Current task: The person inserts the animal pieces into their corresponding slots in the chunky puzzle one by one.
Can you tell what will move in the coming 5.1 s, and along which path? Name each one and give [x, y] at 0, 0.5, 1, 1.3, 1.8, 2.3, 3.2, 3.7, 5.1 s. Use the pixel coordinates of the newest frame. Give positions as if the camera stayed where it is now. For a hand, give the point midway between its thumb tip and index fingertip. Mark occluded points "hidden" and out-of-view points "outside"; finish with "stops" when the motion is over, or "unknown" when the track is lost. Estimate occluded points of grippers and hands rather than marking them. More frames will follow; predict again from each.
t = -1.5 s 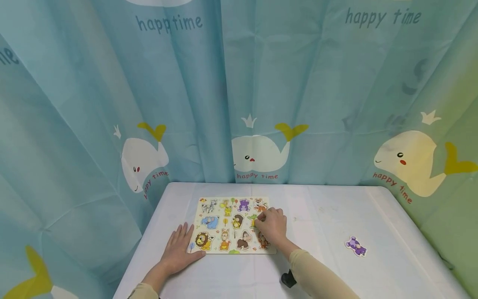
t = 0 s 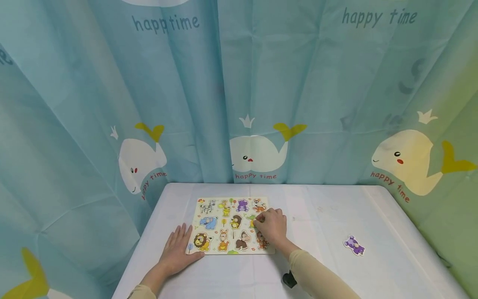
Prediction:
purple hippo puzzle piece: [354, 245] [354, 245] [354, 245] [354, 245] [354, 245] [354, 245] [353, 243] [352, 243] [341, 239]
right hand: [256, 223] [256, 223] [266, 223] [284, 221] [318, 228] [344, 238] [357, 248] [357, 248] [346, 241]

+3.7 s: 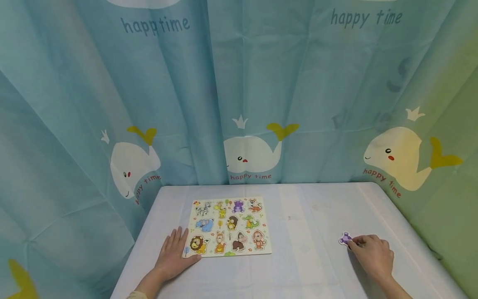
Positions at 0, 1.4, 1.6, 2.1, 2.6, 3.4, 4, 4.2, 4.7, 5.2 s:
purple hippo puzzle piece: [347, 240] [336, 236] [336, 234] [333, 234] [334, 234] [332, 231] [315, 219] [305, 216] [285, 211] [267, 207]
right hand: [352, 244] [342, 238] [342, 236] [338, 235] [338, 237] [337, 233] [319, 223] [310, 218] [289, 213] [271, 210]

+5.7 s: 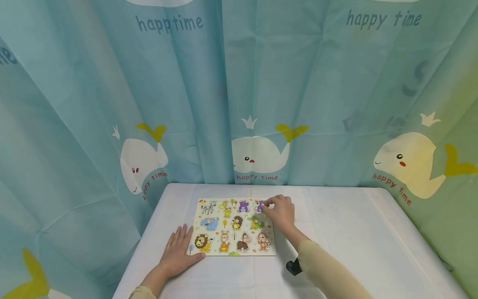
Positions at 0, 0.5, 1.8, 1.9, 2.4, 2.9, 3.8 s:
purple hippo puzzle piece: [261, 206] [252, 204] [243, 207] [243, 206] [242, 207] [242, 206] hidden
right hand: [263, 208] [254, 207] [245, 208] stops

